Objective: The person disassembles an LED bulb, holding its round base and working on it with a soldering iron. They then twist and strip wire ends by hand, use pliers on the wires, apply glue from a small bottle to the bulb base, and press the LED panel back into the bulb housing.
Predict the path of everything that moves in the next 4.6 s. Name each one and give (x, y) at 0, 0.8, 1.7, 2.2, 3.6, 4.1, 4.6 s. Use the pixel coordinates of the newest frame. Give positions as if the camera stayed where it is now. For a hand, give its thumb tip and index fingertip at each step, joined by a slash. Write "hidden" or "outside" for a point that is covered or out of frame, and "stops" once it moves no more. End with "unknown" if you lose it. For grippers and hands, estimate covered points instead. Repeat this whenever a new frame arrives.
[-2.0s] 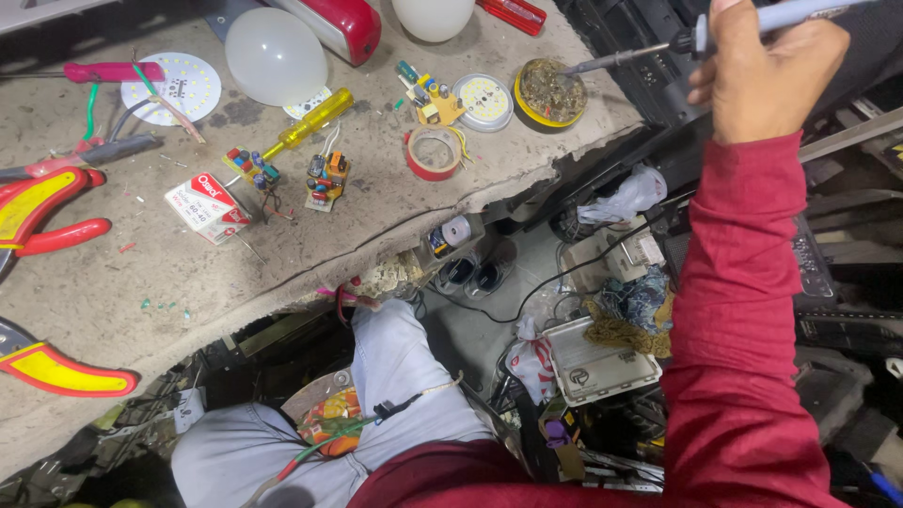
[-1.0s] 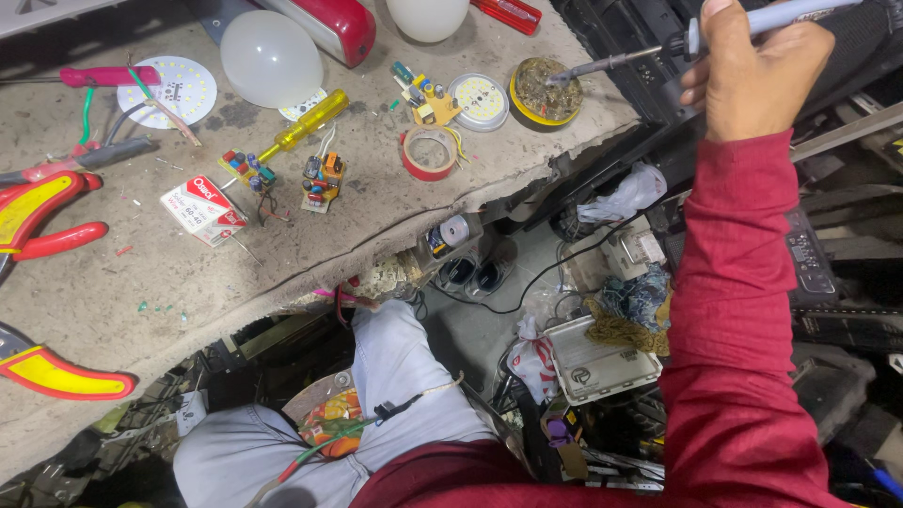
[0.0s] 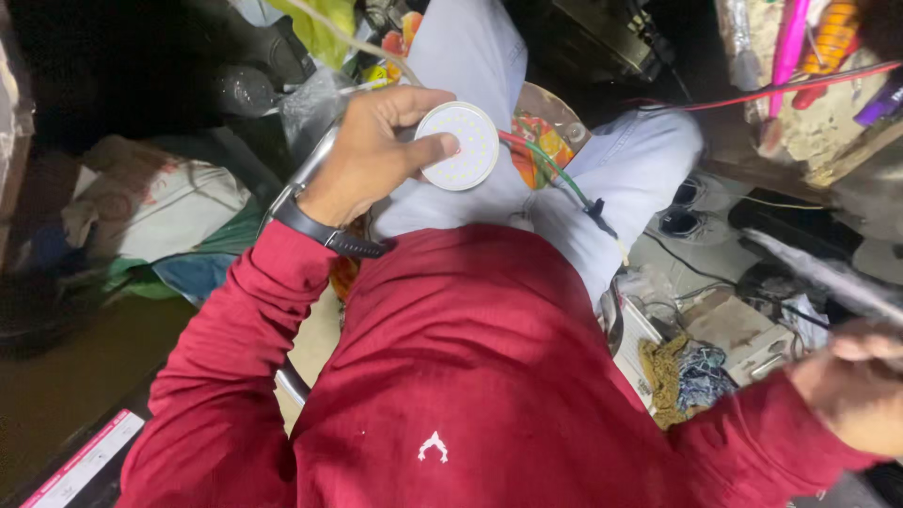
soldering iron with pale grey handle: (854, 286) (591, 169) (652, 146) (668, 174) (776, 124) (859, 114) (874, 93)
white LED bulb body with round LED panel: (456, 145) (447, 142) (468, 99) (491, 110) (533, 48) outside outside
left hand: (433, 166)/(436, 132) (439, 143)/(442, 103) (463, 93)/(467, 40) (481, 110)/(492, 53) (526, 43)/outside outside outside
right hand: outside (619, 159)/(613, 175) (663, 141)/(678, 144) (662, 175)/(687, 169) (778, 142)/(795, 117) (829, 131)/outside (830, 124)/outside

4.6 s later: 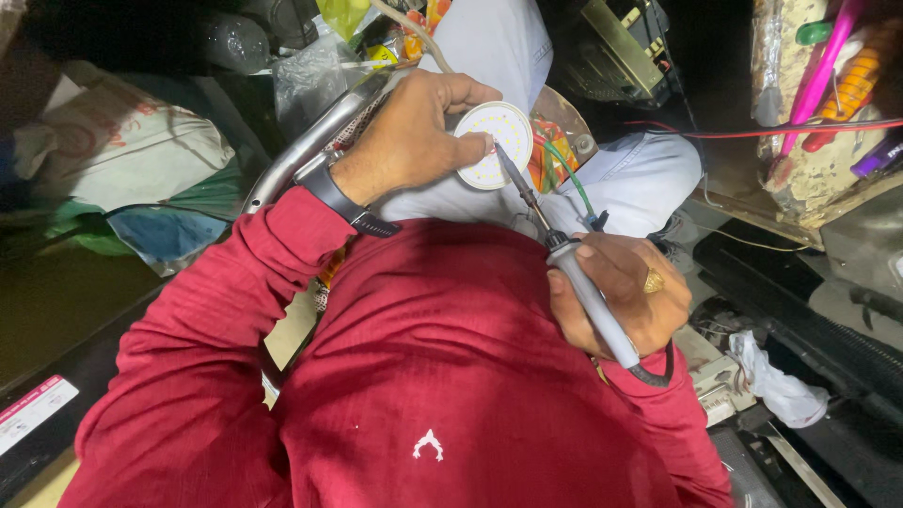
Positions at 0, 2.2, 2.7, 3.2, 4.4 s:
soldering iron with pale grey handle: (567, 255) outside (875, 400) stops
white LED bulb body with round LED panel: (492, 145) hidden hidden hidden (465, 192)
right hand: (560, 261)/(587, 246) outside (827, 266)/(817, 270) (808, 282)/(804, 277) outside

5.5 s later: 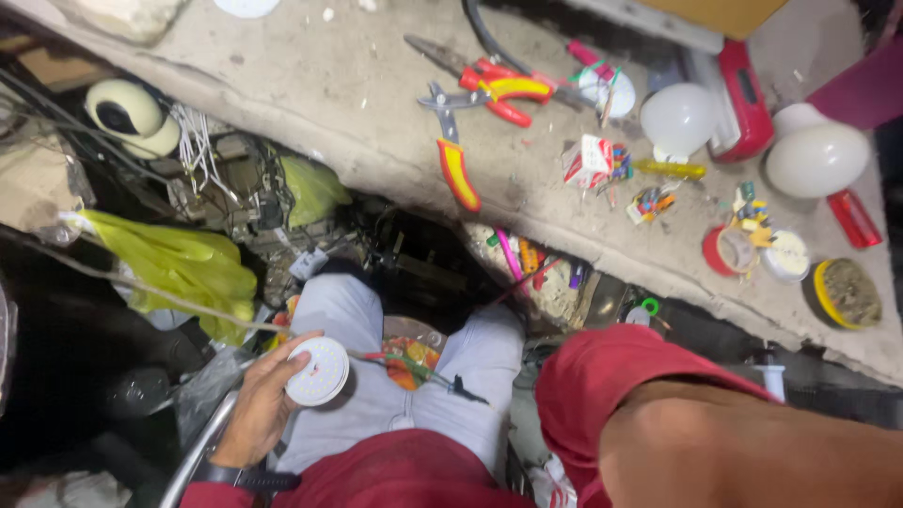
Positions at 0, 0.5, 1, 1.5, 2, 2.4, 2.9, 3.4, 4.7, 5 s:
white LED bulb body with round LED panel: (316, 371) (315, 366) (312, 344) (312, 352) (308, 351) (307, 347) (307, 357) (309, 374) (284, 360) (311, 369)
left hand: (303, 354)/(320, 335) (304, 353)/(320, 334) (303, 334)/(317, 312) (307, 355)/(311, 324) (306, 355)/(305, 322) (302, 352)/(296, 320) (300, 359)/(307, 335) (307, 375)/(317, 353) (286, 353)/(301, 336) (319, 360)/(327, 348)
right hand: outside/(771, 497) outside/(783, 502) (329, 359)/(325, 321) (328, 370)/(320, 331) (320, 370)/(317, 328) (322, 367)/(319, 325) (319, 376)/(317, 335) (318, 391)/(319, 351) (605, 360)/(607, 363) (623, 328)/(640, 323)

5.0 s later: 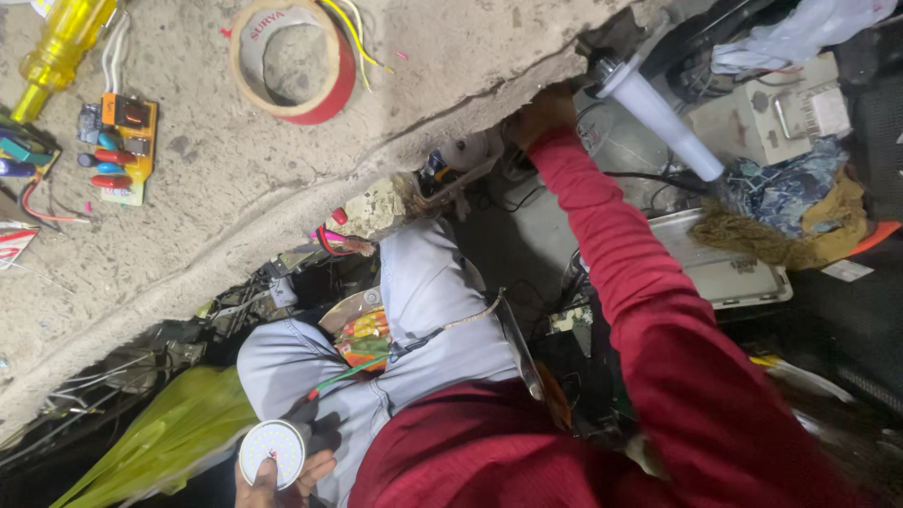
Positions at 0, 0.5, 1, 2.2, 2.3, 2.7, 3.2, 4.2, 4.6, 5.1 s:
white LED bulb body with round LED panel: (271, 454) (274, 446) (281, 447) (286, 448) (286, 448) (291, 445) (292, 446) (275, 440) (238, 460) (212, 471)
left hand: (261, 450)/(274, 414) (266, 439)/(282, 401) (275, 435)/(296, 394) (275, 443)/(284, 411) (276, 443)/(285, 411) (282, 444)/(283, 411) (282, 445)/(283, 413) (268, 457)/(259, 420) (215, 485)/(196, 444) outside/(172, 452)
right hand: (506, 83)/(520, 52) (516, 74)/(527, 41) (523, 79)/(534, 45) (518, 82)/(530, 40) (517, 82)/(529, 38) (516, 77)/(529, 31) (511, 72)/(526, 22) (499, 277)/(491, 232) (260, 442)/(253, 403) (233, 447)/(217, 408)

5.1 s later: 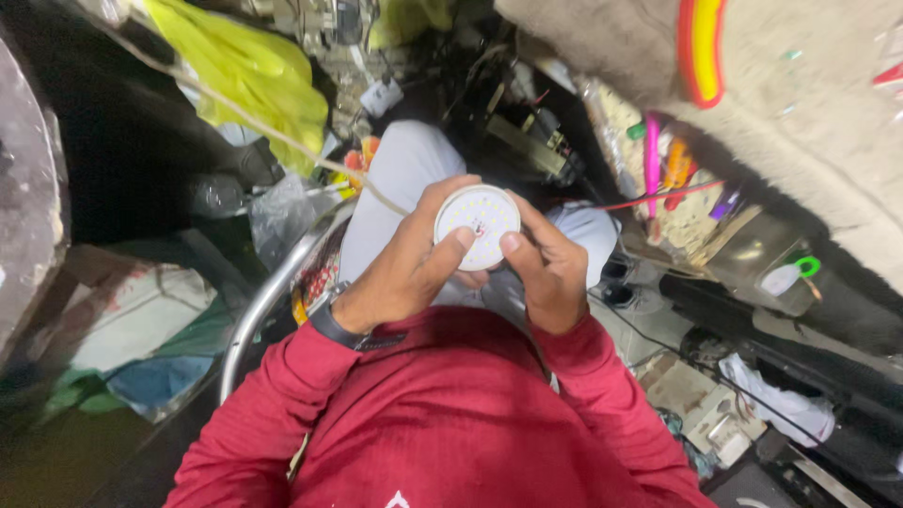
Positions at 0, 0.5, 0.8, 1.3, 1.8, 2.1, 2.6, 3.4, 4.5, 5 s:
white LED bulb body with round LED panel: (477, 227) (532, 157) (585, 57) outside outside outside outside outside hidden hidden
beige cable with red and green taped leads: (367, 185) (367, 185) (367, 185) (367, 185) (367, 185) (367, 185) (367, 185) (367, 185) (367, 185) (513, 257)
left hand: (468, 234)/(476, 181) (509, 175)/(548, 78) (598, 27)/outside outside unknown
right hand: (510, 236)/(506, 192) (512, 268)/(670, 122) (581, 155)/outside (661, 74)/outside (665, 43)/outside (508, 57)/outside unknown

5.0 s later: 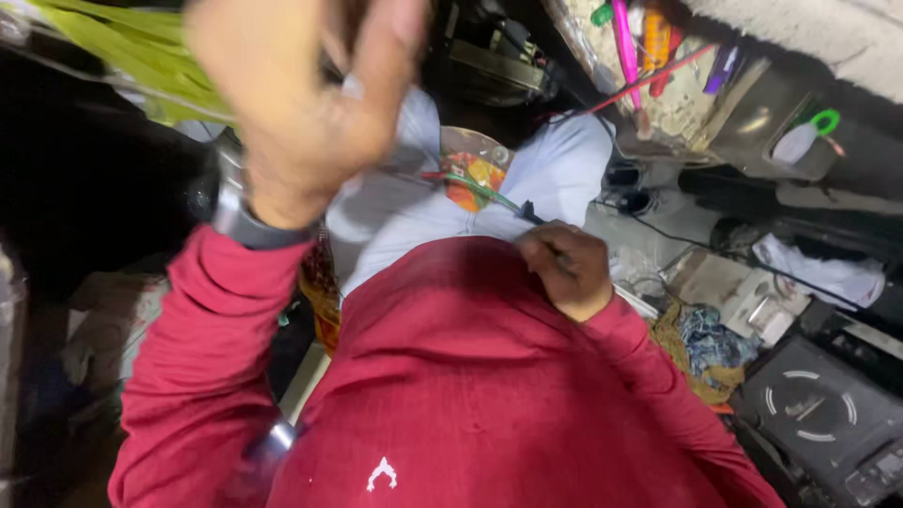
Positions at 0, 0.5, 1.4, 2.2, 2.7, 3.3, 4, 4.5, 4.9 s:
beige cable with red and green taped leads: (487, 192) (483, 215) (427, 176) (402, 127) (249, 84) outside (313, 47) (444, 26) (444, 6)
left hand: (450, 100)/(433, 94) (468, 220)/(454, 217) (426, 122)/(431, 133) (349, 116)/(365, 116) outside outside (270, 41)/(258, 40) outside outside
right hand: (538, 238)/(533, 245) (564, 205)/(535, 205) (430, 211)/(410, 222) (465, 108)/(462, 89) (267, 37)/(256, 38) outside (383, 121)/(394, 99) outside outside

